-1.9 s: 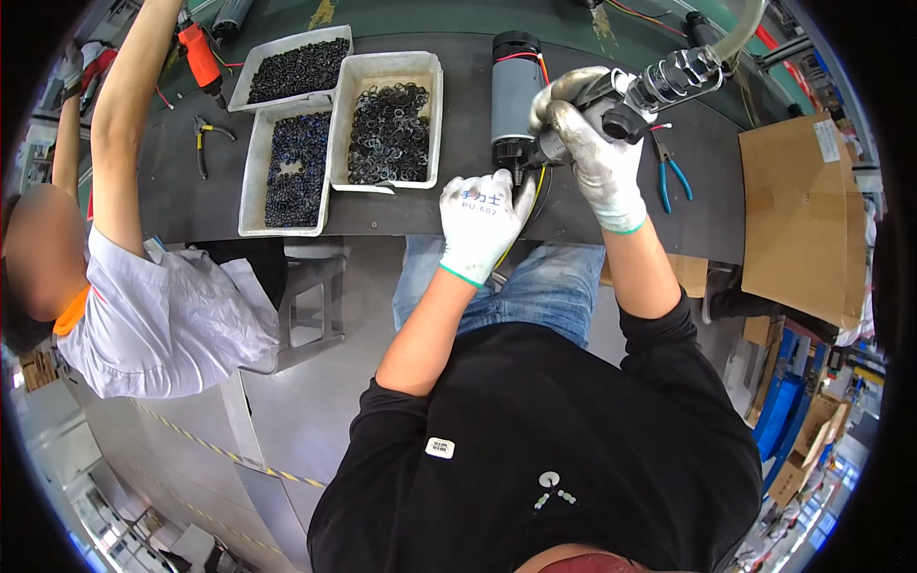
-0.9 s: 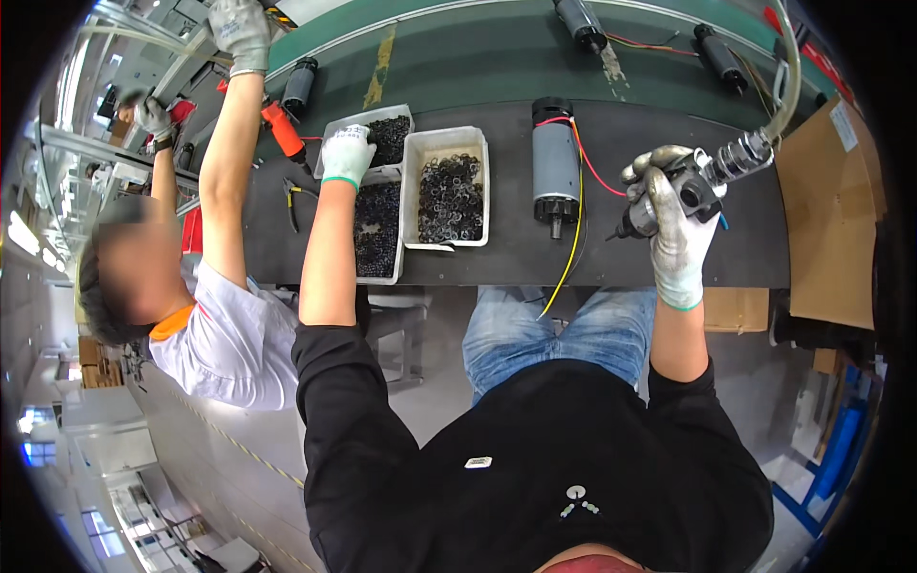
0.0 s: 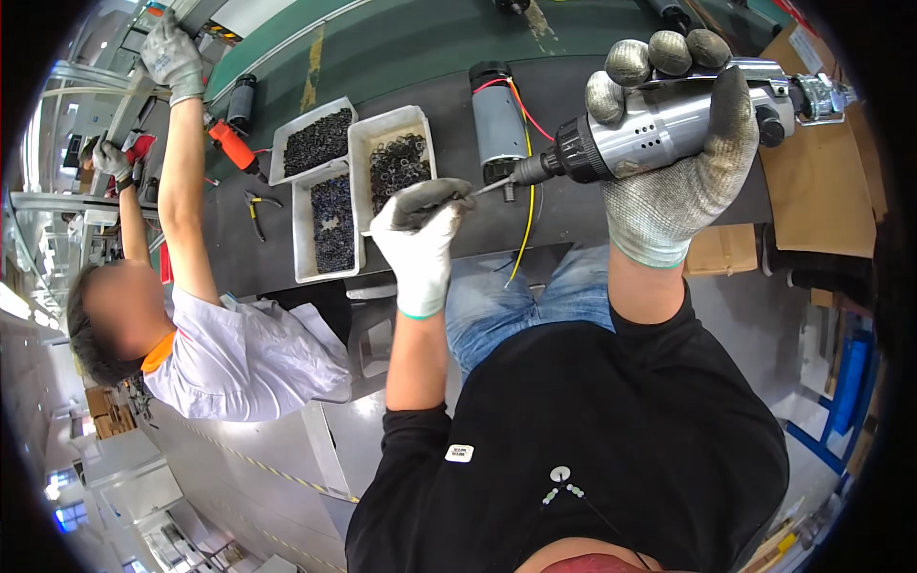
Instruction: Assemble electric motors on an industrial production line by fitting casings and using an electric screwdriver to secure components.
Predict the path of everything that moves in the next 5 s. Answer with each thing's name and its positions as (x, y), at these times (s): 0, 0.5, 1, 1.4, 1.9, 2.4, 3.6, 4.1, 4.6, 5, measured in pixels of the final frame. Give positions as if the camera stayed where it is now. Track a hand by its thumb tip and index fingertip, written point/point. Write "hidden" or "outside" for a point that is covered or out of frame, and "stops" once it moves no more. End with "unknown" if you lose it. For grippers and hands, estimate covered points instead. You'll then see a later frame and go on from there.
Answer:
silver power screwdriver: (666, 126) (686, 149) (662, 168) (622, 134) (580, 129) (552, 132) (610, 8) (573, 41) stops
grey cylindrical motor with wires: (499, 122) (499, 122) (499, 122) (499, 122) (499, 122) (499, 122) (498, 136) (503, 106) (372, 15) (328, 52)
grey cylindrical motor with wires: (513, 4) (513, 4) (513, 4) (513, 4) (513, 4) (513, 4) (513, 4) (513, 4) (435, 4) (400, 7)
left hand: (459, 199)/(451, 185) (482, 222)/(474, 208) (504, 211)/(496, 198) (515, 196)/(492, 203) (508, 199)/(492, 205) (511, 197)/(497, 206) (518, 204)/(501, 193) (522, 148)/(477, 115) (563, 215)/(530, 164) (572, 226)/(557, 188)
right hand: (743, 96)/(705, 46) (748, 119)/(713, 66) (704, 133)/(670, 86) (586, 106)/(590, 83) (532, 111)/(538, 91) (501, 129)/(506, 108) (606, 46)/(635, 28) (502, 132)/(521, 89) (371, 27)/(395, 0) outside

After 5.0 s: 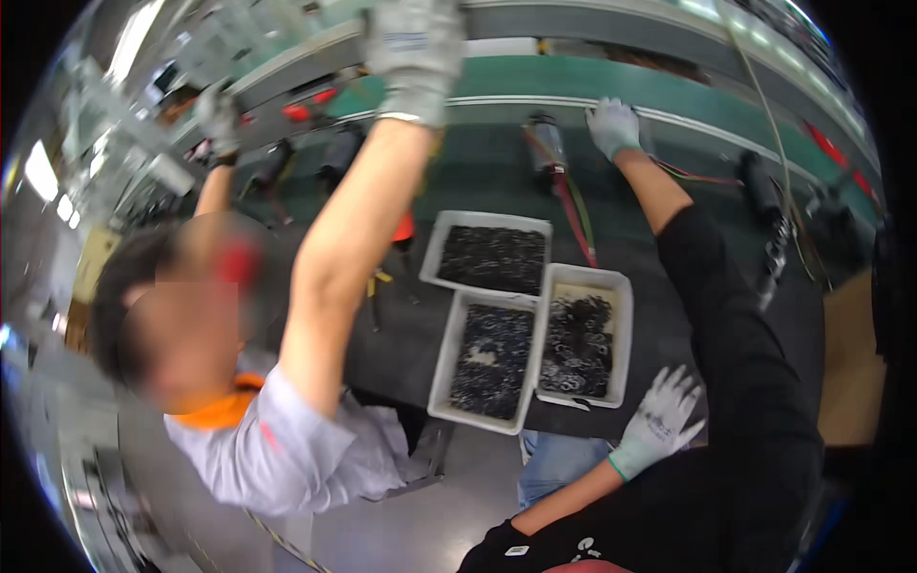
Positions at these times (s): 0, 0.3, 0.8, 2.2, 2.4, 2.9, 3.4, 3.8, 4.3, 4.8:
grey cylindrical motor with wires: (616, 136) (644, 137) (677, 170) (690, 320) stops
blue-handled pliers: (778, 373) (778, 373) (778, 373) (778, 373) (778, 373) (778, 373) (778, 373) (776, 364) (768, 410) (748, 410)
left hand: (700, 428)/(699, 390) (702, 432)/(704, 398) (694, 426)/(697, 396) (646, 470)/(642, 460) (638, 439)/(621, 430) (617, 374)/(609, 349) (586, 323)/(576, 305) (656, 369)/(653, 366) (717, 430)/(713, 430) (723, 426)/(721, 424)
right hand: (592, 113)/(610, 112) (628, 137)/(648, 137) (660, 192)/(691, 166) (685, 321)/(706, 292) (688, 317)/(706, 287) (727, 388)/(741, 365) (726, 393)/(737, 372) (760, 376)/(779, 370) (758, 415)/(755, 413) (731, 426)/(726, 420)

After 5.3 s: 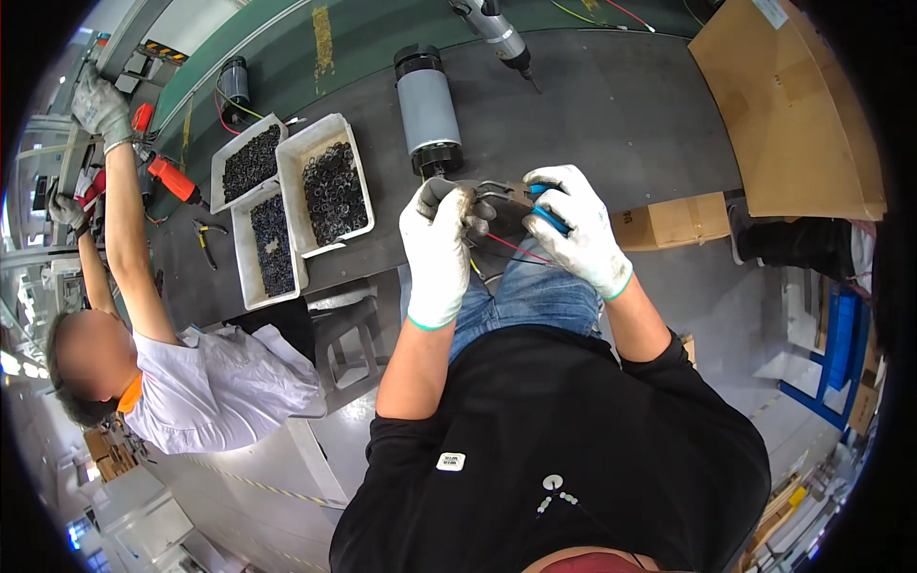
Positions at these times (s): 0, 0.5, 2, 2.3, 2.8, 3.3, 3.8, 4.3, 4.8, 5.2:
grey cylindrical motor with wires: (427, 110) (427, 110) (424, 118) (427, 133) (449, 146) (450, 144) (448, 97) (432, 127) stops
blue-handled pliers: (530, 202) (527, 210) (448, 70) (495, 63) (493, 84) (496, 81) (490, 83) (511, 114) (545, 134) (548, 138)
left hand: (456, 188)/(470, 193) (470, 196)/(482, 202) (418, 43)/(387, 56) (468, 122)/(395, 79) (487, 156)/(414, 98) (484, 158)/(420, 94) (467, 130)/(387, 99) (325, 175)/(317, 175) (281, 228)/(271, 222) (286, 224)/(278, 221)
right hand: (534, 224)/(543, 208) (535, 231)/(540, 213) (439, 75)/(441, 70) (518, 97)/(518, 69) (537, 108)/(553, 77) (553, 102)/(552, 64) (474, 101)/(473, 98) (516, 129)/(529, 115) (553, 146)/(564, 132) (556, 144)/(568, 129)

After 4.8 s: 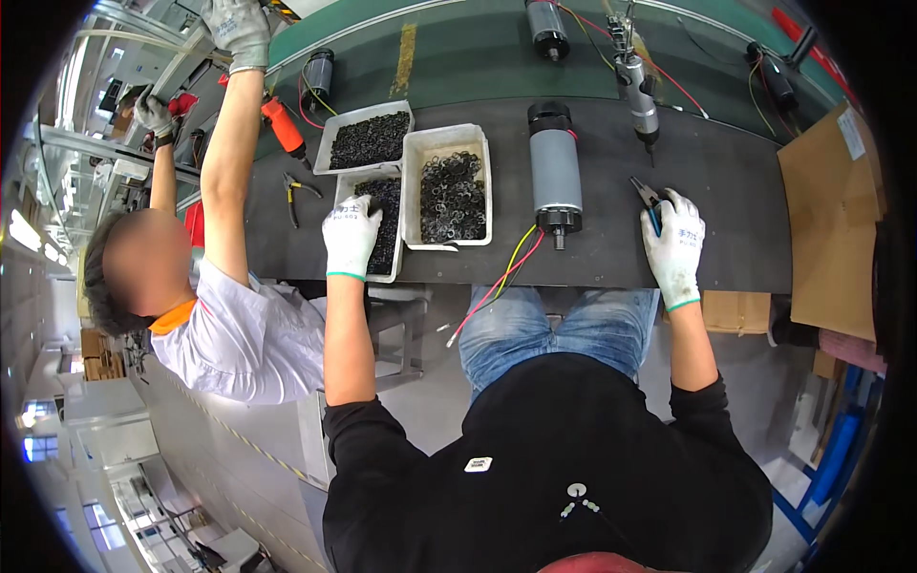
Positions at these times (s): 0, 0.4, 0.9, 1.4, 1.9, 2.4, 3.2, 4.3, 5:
silver power screwdriver: (639, 97) (639, 97) (639, 97) (636, 79) (665, 137) (732, 257) (746, 564) (682, 240) (678, 242)
blue-handled pliers: (651, 205) (651, 213) (648, 214) (651, 228) stops
left hand: (380, 211)/(371, 202) (386, 209)/(378, 203) (375, 208)/(371, 199) (372, 180)/(379, 172) (427, 192)/(432, 183) (503, 232)/(498, 215) (541, 311)/(536, 291) (512, 227)/(514, 213) (536, 240)/(528, 227)
right hand: (650, 214)/(662, 205) (652, 213)/(665, 203) (649, 215)/(664, 201) (619, 84)/(631, 64) (646, 86)/(639, 66) (751, 123)/(720, 76) (813, 267)/(804, 212) (712, 127)/(693, 88) (682, 170)/(669, 130)

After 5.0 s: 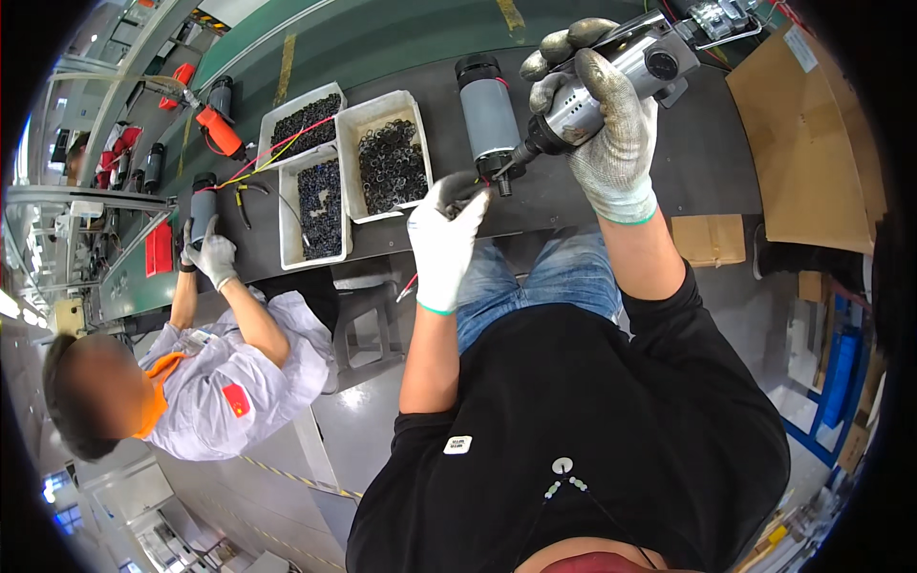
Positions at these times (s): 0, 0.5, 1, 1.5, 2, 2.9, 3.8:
silver power screwdriver: (609, 86) (566, 106) (547, 119) (546, 118) (636, 123) (621, 124) (712, 146)
left hand: (483, 188)/(474, 177) (520, 184)/(502, 194) (526, 186)/(506, 193) (525, 185)/(504, 195) (474, 171)/(454, 173) (315, 130)/(309, 120) (474, 208)/(447, 196)
right hand: (619, 73)/(597, 36) (529, 97)/(525, 72) (505, 117)/(502, 93) (503, 125)/(504, 105) (591, 90)/(598, 62) (576, 117)/(582, 94) (791, 131)/(754, 63)

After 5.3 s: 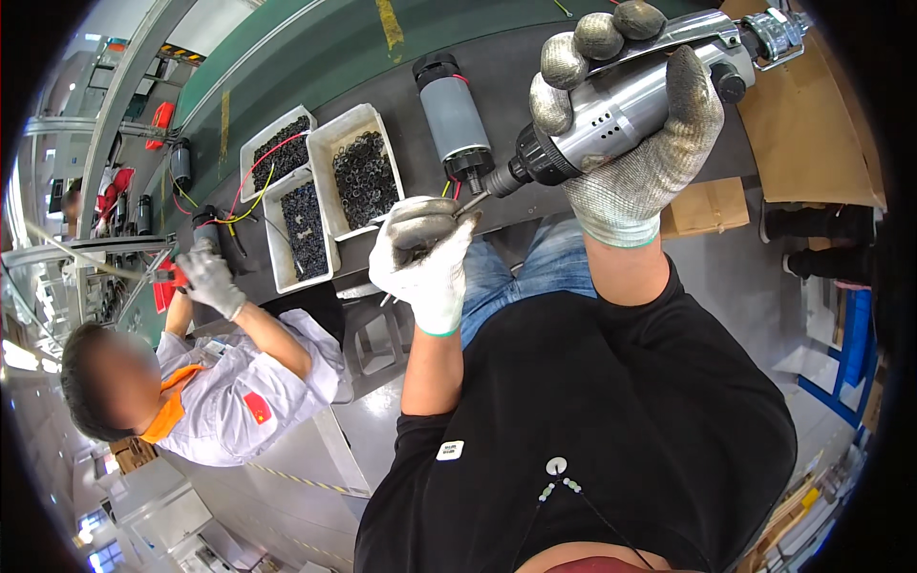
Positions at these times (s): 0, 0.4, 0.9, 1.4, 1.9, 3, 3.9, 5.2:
silver power screwdriver: (630, 107) (628, 98) (571, 94) (524, 90) (476, 106) (447, 115) outside (519, 11)
grey cylindrical motor with wires: (453, 117) (453, 117) (453, 117) (445, 114) (448, 113) (450, 116) (459, 114) (360, 6)
left hand: (472, 217)/(441, 227) (489, 195)/(463, 196) (484, 192)/(461, 187) (481, 186)/(465, 189) (501, 184)/(485, 196) (505, 179)/(492, 199) (498, 194)/(485, 210) (534, 258)/(502, 198)
right hand: (714, 63)/(644, 14) (700, 88)/(667, 37) (527, 85)/(521, 59) (476, 88)/(471, 67) (436, 122)/(430, 97) (422, 128)/(413, 110) (560, 2)/outside (349, 26)/outside

